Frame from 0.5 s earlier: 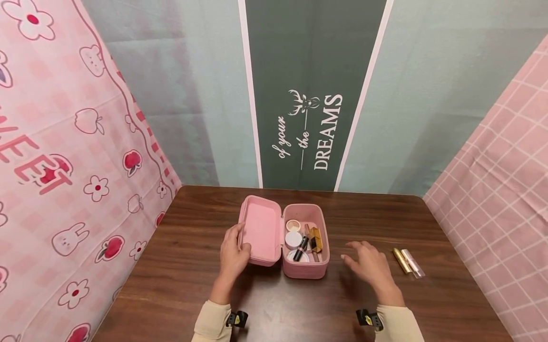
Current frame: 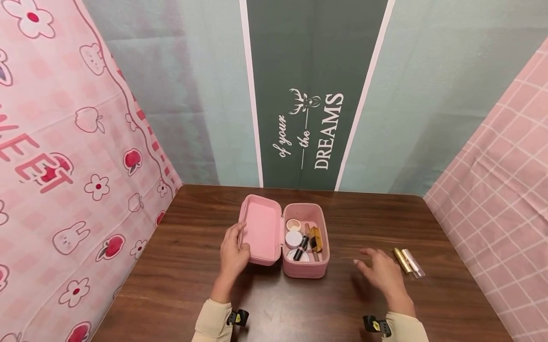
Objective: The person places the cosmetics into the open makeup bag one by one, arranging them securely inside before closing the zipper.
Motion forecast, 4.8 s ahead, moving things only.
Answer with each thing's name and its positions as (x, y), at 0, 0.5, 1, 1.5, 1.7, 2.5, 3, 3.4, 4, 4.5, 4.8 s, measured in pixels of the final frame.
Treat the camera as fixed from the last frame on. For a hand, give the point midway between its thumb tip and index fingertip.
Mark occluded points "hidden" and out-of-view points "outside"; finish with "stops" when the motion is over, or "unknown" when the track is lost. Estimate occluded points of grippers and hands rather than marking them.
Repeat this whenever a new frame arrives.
right hand: (366, 259) (379, 261) (392, 263) (406, 268) (407, 268) (414, 267) (411, 271) (404, 269) (407, 268) (407, 269) (406, 264)

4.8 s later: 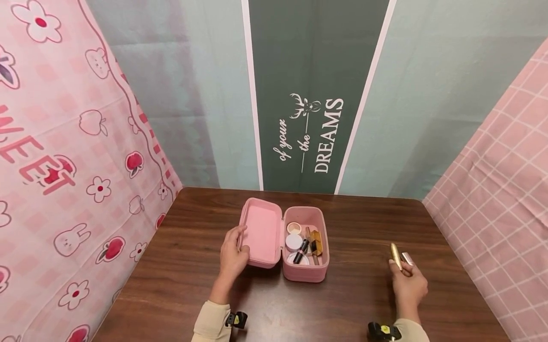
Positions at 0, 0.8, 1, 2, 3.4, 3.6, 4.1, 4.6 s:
gold lipstick tube: (396, 256) (393, 256) (390, 256) (358, 244) (332, 235) (328, 233) (321, 231) (313, 235)
right hand: (405, 267) (402, 266) (398, 265) (368, 253) (342, 244) (338, 243) (330, 240) (325, 240)

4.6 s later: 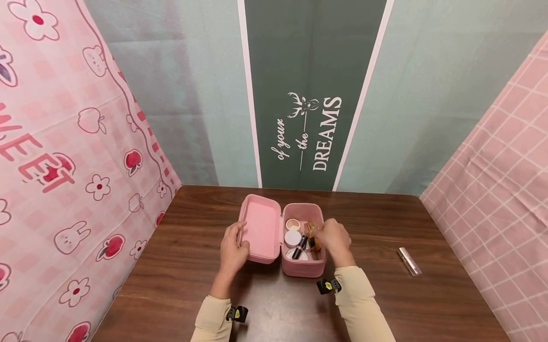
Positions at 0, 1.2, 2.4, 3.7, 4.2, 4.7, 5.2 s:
gold lipstick tube: (312, 232) (309, 244) stops
right hand: (323, 237) (316, 236) (323, 243) (361, 251) (374, 254) (391, 259) (408, 263)

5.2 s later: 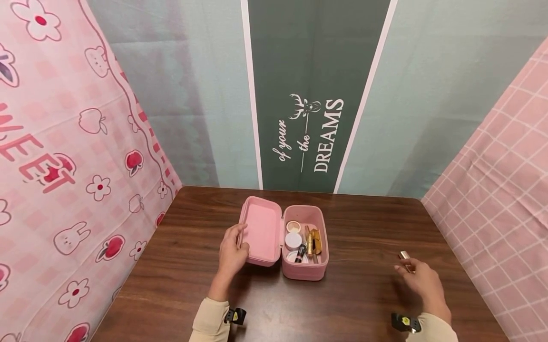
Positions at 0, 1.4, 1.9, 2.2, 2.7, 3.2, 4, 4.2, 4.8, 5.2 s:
clear lip gloss tube with silver cap: (407, 259) (411, 265) (411, 264) (411, 264) (409, 257) (408, 252) (388, 240) (380, 238) (360, 231) (351, 229)
right hand: (409, 266) (425, 274) (423, 276) (425, 274) (420, 264) (418, 261) (399, 249) (391, 246) (373, 236) (361, 232)

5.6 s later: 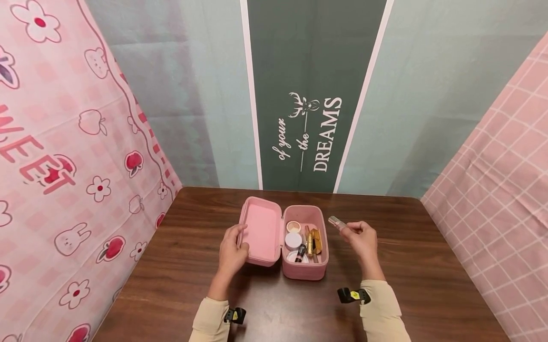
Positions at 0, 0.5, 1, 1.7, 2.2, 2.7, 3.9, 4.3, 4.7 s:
clear lip gloss tube with silver cap: (340, 225) (326, 225) (317, 225) (308, 229) (304, 235) (297, 239) stops
left hand: (249, 237) (249, 237) (249, 237) (250, 237) (249, 237) (250, 237) (250, 242) (251, 243) (257, 247)
right hand: (351, 229) (337, 228) (327, 227) (321, 229) (316, 235) (316, 236) (329, 253) (326, 257) (325, 257)

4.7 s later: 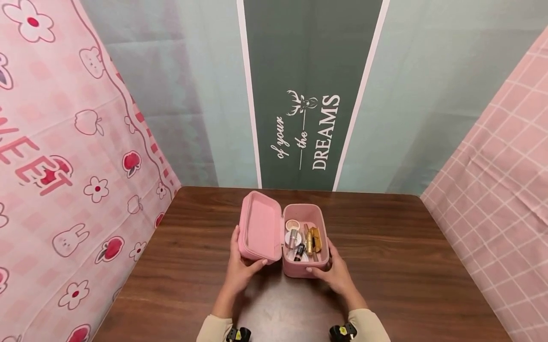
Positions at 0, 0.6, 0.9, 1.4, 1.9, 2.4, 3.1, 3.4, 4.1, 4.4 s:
pink makeup case with hinged lid: (283, 236) (288, 235) (291, 234) (295, 235) (298, 233) (299, 232) (302, 233) stops
left hand: (255, 246) (265, 240) (267, 232) (275, 231) (292, 233) (309, 237) (324, 249) (327, 253) (322, 254) (301, 247)

